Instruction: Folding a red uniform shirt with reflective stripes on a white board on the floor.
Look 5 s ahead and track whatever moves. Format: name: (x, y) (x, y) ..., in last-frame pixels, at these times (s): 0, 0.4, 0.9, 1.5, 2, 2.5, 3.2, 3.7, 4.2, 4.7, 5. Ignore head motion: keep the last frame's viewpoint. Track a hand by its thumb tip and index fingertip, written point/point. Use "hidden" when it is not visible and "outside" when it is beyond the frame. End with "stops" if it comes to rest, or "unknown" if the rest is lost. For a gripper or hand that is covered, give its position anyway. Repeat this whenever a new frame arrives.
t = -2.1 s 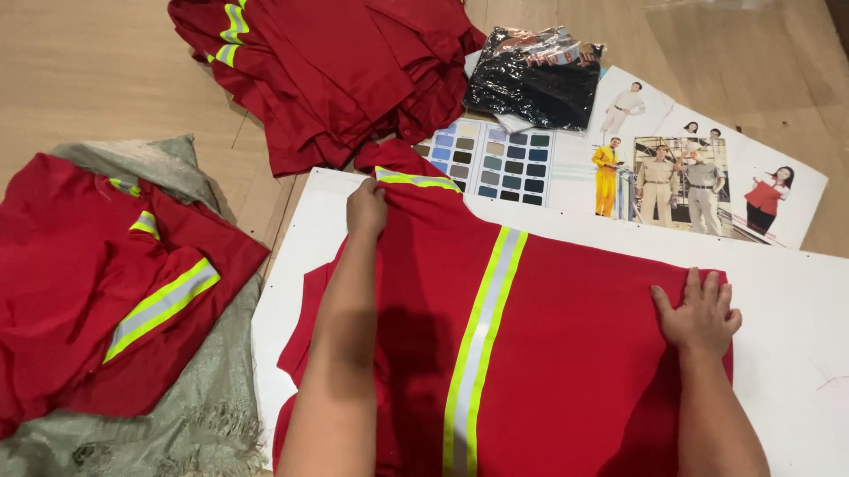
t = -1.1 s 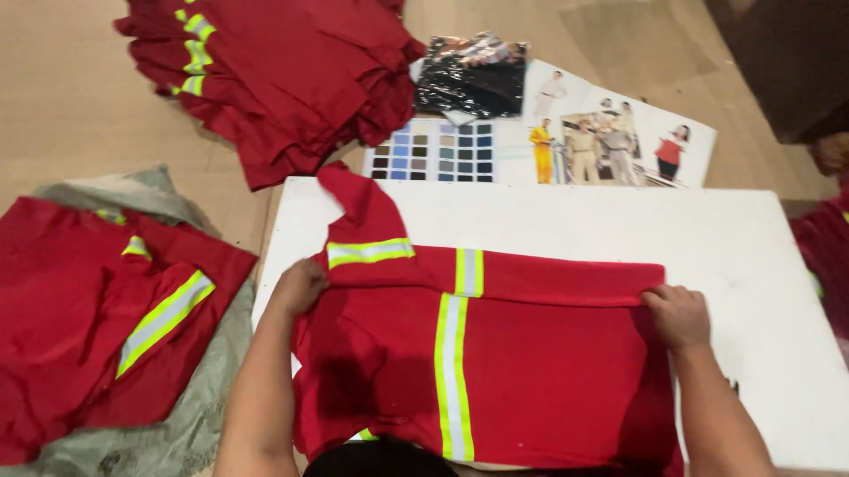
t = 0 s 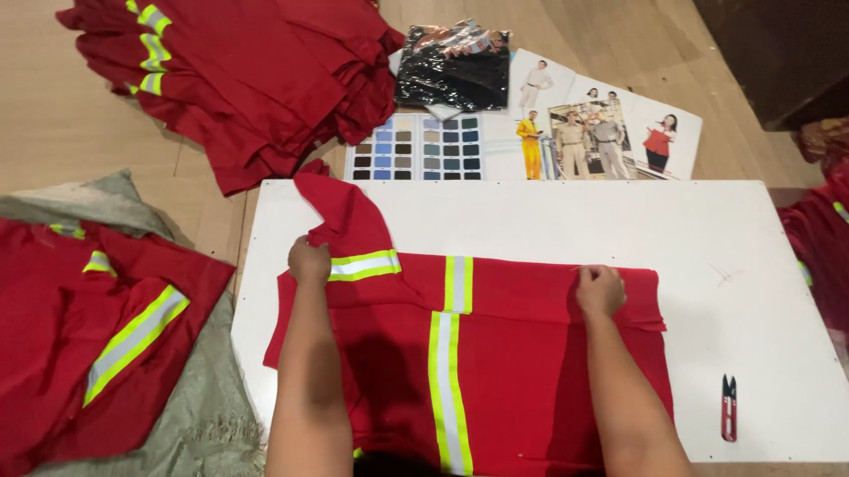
red uniform shirt with reflective stripes: (478, 360) (480, 370) (491, 374) (487, 339) (484, 343) (475, 358) (476, 359) (474, 349) (475, 354) stops
left hand: (328, 245)/(309, 239) (349, 296)/(349, 284) (381, 365)/(371, 357) (315, 228)/(316, 232) (316, 237)/(318, 243) (369, 304)/(347, 287) (371, 273)/(349, 272) (363, 270)/(355, 273) (372, 262)/(364, 260) (447, 335)/(428, 282) (417, 306)/(403, 268)
right hand: (582, 268)/(585, 270) (578, 340)/(581, 342) (427, 317)/(425, 305) (401, 277)/(423, 250) (468, 418)/(456, 389) unknown

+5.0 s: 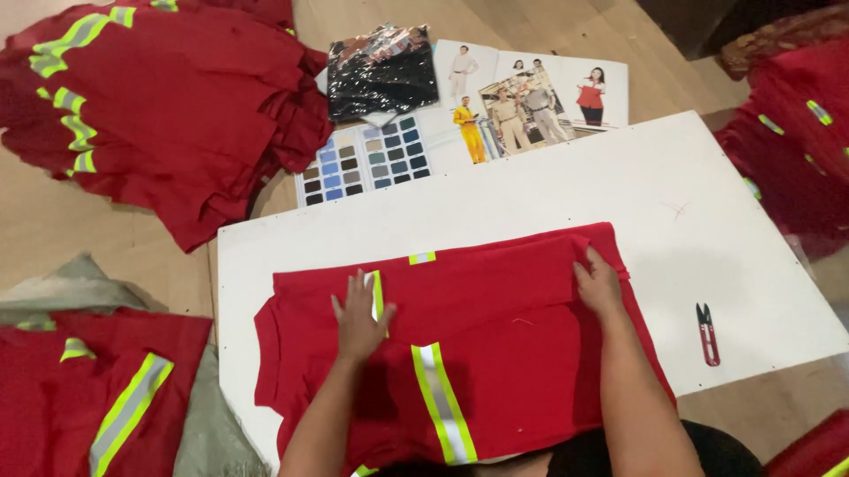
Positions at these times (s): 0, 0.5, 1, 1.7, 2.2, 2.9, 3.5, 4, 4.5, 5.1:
red uniform shirt with reflective stripes: (462, 344) (457, 347) (462, 350) (480, 348) (470, 347) (470, 347) (465, 344) (473, 344) (459, 339) (456, 337)
left hand: (394, 310)/(373, 276) (329, 287)/(326, 278) (415, 321)/(408, 292) (416, 357)/(401, 318) (413, 356)/(398, 315) (397, 326)/(395, 307) (381, 320)/(360, 271) (405, 300)/(405, 276) (413, 312)/(406, 275) (426, 320)/(407, 273)
right hand: (576, 270)/(575, 253) (600, 257)/(605, 247) (582, 267)/(599, 243) (365, 281)/(377, 274) (360, 276)/(372, 272) (371, 259)/(370, 252) (376, 306)/(400, 270) (409, 290)/(433, 259) (567, 244)/(577, 229) (591, 232)/(605, 246)

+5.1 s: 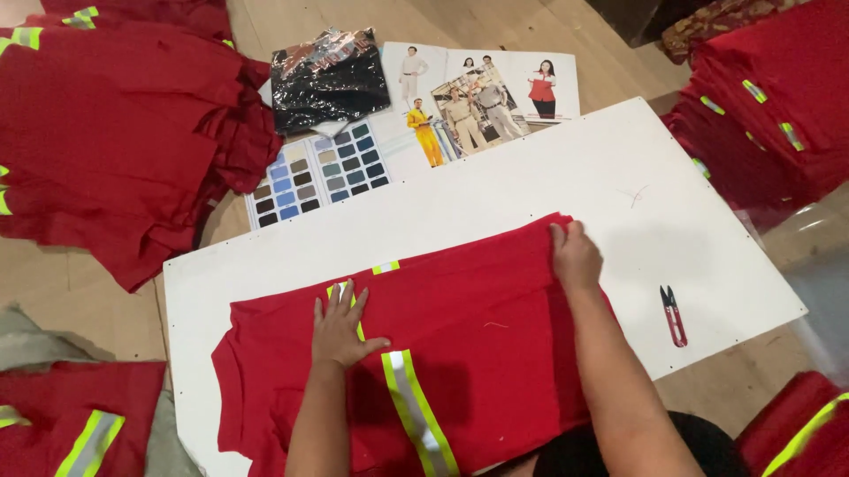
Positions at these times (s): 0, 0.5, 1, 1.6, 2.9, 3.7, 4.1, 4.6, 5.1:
red uniform shirt with reflective stripes: (424, 352) (432, 352) (431, 368) (436, 358) (429, 358) (427, 367) (410, 346) (420, 339) (422, 332)
left hand: (392, 339)/(367, 292) (397, 346)/(370, 295) (346, 305)/(311, 293) (293, 297)/(259, 294) outside (179, 352)/(173, 360) (229, 359)/(203, 346) (296, 454)/(283, 476) (249, 419)/(251, 418)
right hand: (546, 230)/(561, 242) (506, 249)/(517, 233) (499, 247)/(528, 225) (514, 247)/(543, 221) (561, 427)/(554, 397) (549, 417)/(547, 397) (571, 333)/(564, 317) (592, 304)/(599, 313) (594, 294)/(590, 299)

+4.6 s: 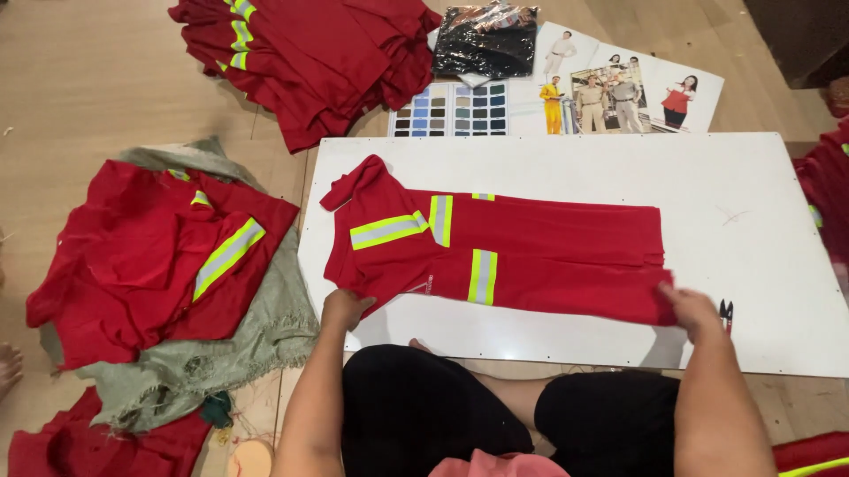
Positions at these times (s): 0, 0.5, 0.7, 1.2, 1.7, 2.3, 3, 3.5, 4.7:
left hand: (372, 300)/(357, 313) (353, 256)/(353, 257) (339, 235)/(337, 239) (349, 264)/(349, 264) (352, 281)/(353, 282) (350, 293)/(349, 297) (350, 290)/(347, 294) (329, 306)/(332, 312) (391, 324)/(395, 304)
right hand: (665, 283)/(667, 296) (671, 273)/(664, 279) (673, 265)/(672, 273) (670, 273)/(675, 286) (684, 273)/(687, 285) (685, 267)/(682, 282) (575, 303)/(586, 271) (566, 302)/(582, 268) (379, 220)/(376, 208)

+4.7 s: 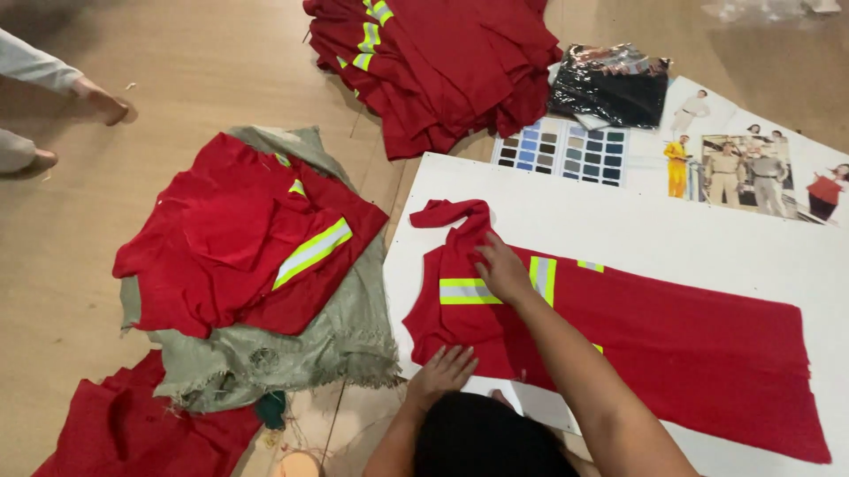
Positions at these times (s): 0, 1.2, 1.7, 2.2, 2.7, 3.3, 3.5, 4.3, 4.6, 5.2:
red uniform shirt with reflective stripes: (610, 338) (585, 344) (587, 352) (593, 357) (579, 343) (593, 345) (586, 341) (594, 344) (585, 341) (596, 348)
left hand: (465, 376)/(474, 357) (456, 376)/(450, 350) (441, 367)/(442, 361) (531, 382)/(524, 368) (522, 353)/(517, 333) (527, 308)/(525, 309) (532, 306)/(527, 299) (575, 417)/(577, 345) (587, 411)/(576, 345) (525, 309)/(523, 308)
right hand: (480, 267)/(479, 252) (760, 403)/(774, 423) (717, 404)/(725, 367) (808, 418)/(791, 427) (735, 403)/(751, 407) (814, 403)/(812, 400) (770, 394)/(776, 391) (797, 393)/(793, 404) (774, 408)/(775, 418) (820, 398)/(815, 398)

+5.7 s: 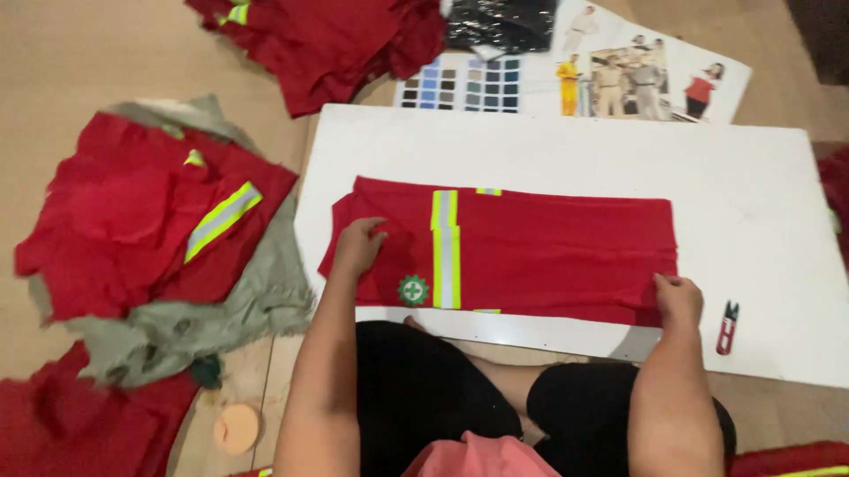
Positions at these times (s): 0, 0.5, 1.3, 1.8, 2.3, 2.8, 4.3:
left hand: (383, 239)/(382, 225) (333, 292)/(333, 290) (485, 270)/(482, 257) (521, 299)/(501, 252) (524, 307)/(504, 251) (523, 303)/(505, 250) (522, 293)/(499, 248)
right hand: (653, 276)/(662, 283) (660, 272)/(664, 277) (655, 272)/(654, 280) (677, 263)/(675, 274) (669, 270)/(675, 280) (517, 299)/(523, 267) (684, 254)/(684, 271)

